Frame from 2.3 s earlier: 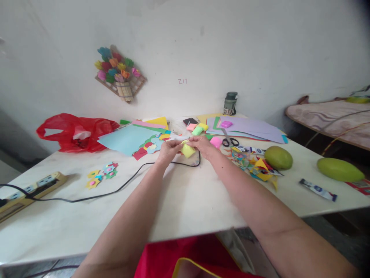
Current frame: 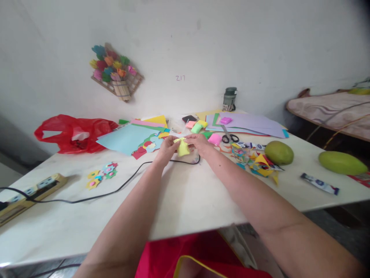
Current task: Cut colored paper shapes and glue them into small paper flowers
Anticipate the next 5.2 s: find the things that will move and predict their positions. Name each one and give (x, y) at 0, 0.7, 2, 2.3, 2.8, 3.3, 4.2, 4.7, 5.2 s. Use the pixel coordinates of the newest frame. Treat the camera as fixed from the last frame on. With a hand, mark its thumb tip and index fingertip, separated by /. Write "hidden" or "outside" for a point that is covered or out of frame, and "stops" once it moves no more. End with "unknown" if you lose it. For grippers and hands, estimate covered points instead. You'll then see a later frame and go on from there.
pale yellow folded paper: (183, 148) (183, 148) (183, 148) (183, 149) (180, 147) (179, 146) (176, 142) (179, 144) (181, 146)
right hand: (183, 140)/(183, 139) (183, 139)/(186, 140) (181, 141)/(183, 140) (184, 136)/(185, 138) (188, 138)/(189, 136) (191, 137)/(189, 136) (188, 135)/(191, 138) stops

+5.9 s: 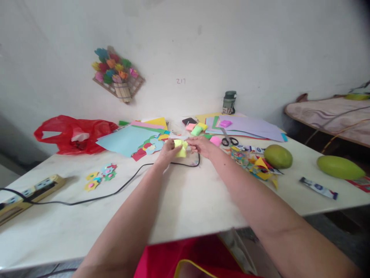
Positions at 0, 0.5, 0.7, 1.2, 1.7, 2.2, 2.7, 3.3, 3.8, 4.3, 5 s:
pale yellow folded paper: (181, 148) (181, 149) (180, 149) (204, 135) (207, 137) (212, 137) stops
small orange paper cutout: (183, 153) (183, 153) (183, 153) (183, 153) (183, 153) (183, 152) (182, 149) (169, 142) (164, 138) stops
left hand: (184, 146)/(180, 142) (185, 146)/(181, 144) (185, 146)/(181, 143) (179, 144)/(177, 144) (178, 147)/(177, 150) (184, 151)/(178, 152) (181, 148)/(179, 148) (170, 140)/(166, 142) (165, 137)/(163, 141) stops
right hand: (186, 143)/(187, 142) (187, 143)/(187, 142) (186, 144)/(186, 143) (209, 132)/(211, 132) (208, 130)/(206, 131) (189, 143)/(189, 141) (188, 143)/(188, 142) (187, 142)/(189, 143) (191, 136)/(193, 138) (192, 136)/(193, 138) (192, 135)/(193, 141)

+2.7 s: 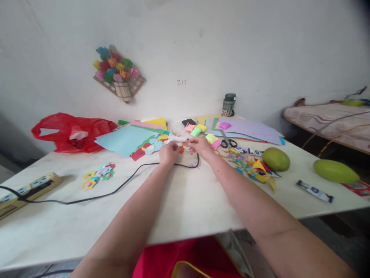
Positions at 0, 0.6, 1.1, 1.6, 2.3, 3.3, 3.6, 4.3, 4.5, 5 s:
small orange paper cutout: (181, 150) (169, 142) (164, 138) stops
left hand: (181, 149)/(178, 148) (170, 140)/(166, 142) (165, 137)/(163, 141) stops
right hand: (187, 144)/(188, 143) (187, 142)/(189, 144) (191, 137)/(193, 139) (191, 136)/(193, 139) (192, 135)/(193, 141) (189, 138)/(189, 142) stops

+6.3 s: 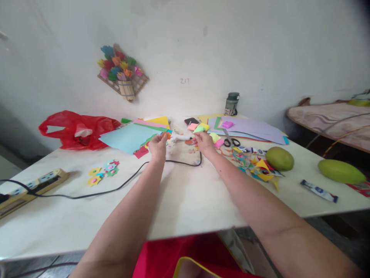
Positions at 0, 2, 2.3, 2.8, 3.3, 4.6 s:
small orange paper cutout: (166, 136) (164, 135) (161, 134) (158, 141) (160, 140) (164, 141)
left hand: (168, 134)/(166, 138) (164, 133)/(163, 137) (160, 129)/(160, 134) (156, 137)/(156, 140) (158, 136)/(159, 139) (163, 139)/(162, 141)
right hand: (196, 136)/(192, 135) (189, 142)/(189, 142) (190, 138)/(190, 143) (176, 143)/(175, 145) (181, 148)/(177, 146) (180, 138)/(177, 134)

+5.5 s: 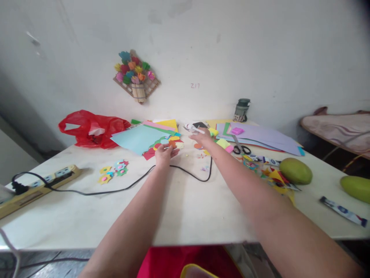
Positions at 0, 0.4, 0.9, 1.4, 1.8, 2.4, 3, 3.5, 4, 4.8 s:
small orange paper cutout: (172, 144) (176, 144) (179, 147) (181, 147) stops
white hot glue gun: (195, 130) (205, 133) (205, 140) stops
left hand: (174, 144)/(170, 145) (179, 145)/(175, 147) (181, 148)/(178, 149) stops
right hand: (190, 137)/(193, 134) (199, 140)/(202, 143) (197, 148)/(200, 149) (197, 150)/(199, 150) stops

